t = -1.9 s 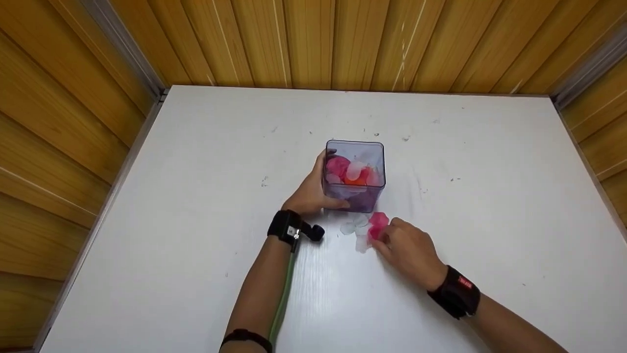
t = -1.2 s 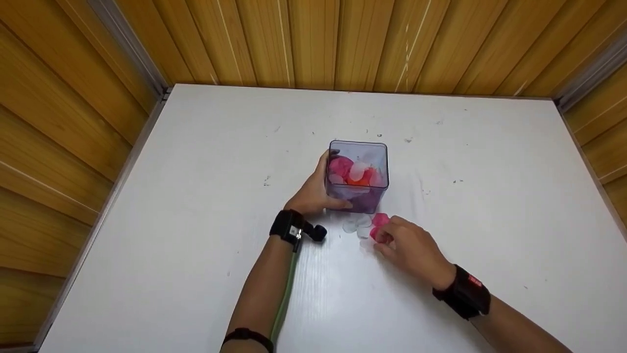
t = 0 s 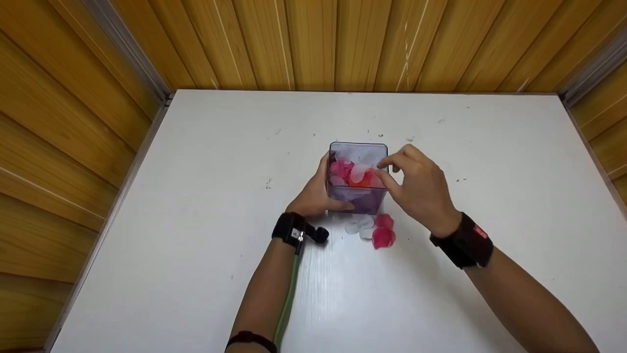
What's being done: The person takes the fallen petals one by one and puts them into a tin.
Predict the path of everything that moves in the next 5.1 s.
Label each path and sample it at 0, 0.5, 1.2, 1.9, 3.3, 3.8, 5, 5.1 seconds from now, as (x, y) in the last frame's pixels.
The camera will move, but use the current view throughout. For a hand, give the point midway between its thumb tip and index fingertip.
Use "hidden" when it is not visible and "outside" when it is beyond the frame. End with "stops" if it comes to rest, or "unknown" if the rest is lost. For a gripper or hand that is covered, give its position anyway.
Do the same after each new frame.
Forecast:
dark pink petal: (383, 237) (382, 238) (383, 224) (367, 161) (359, 155) stops
light pink petal: hidden hidden (386, 229) (386, 229) (383, 220) (379, 184) (373, 174) (373, 174)
bright pink petal: (384, 222) (384, 222) (384, 222) (384, 222) (384, 222) (384, 222) (390, 210) (390, 210)
right hand: (384, 175) (390, 233) (394, 232) (378, 161) (396, 230) (397, 189) (402, 209) (402, 211)

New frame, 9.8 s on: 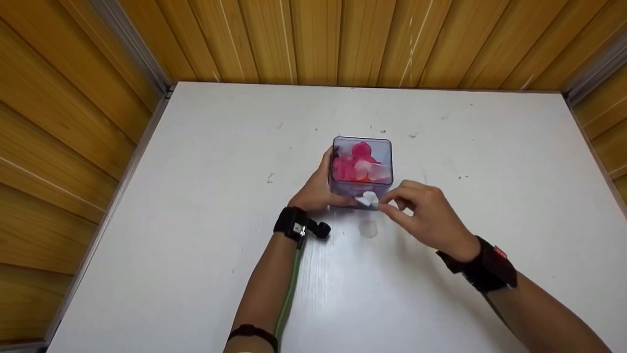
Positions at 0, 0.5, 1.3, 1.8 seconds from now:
clump of white petals: (367, 199) (355, 150) (353, 158) (353, 158)
right hand: (385, 210) (370, 160) (383, 222) (378, 239)

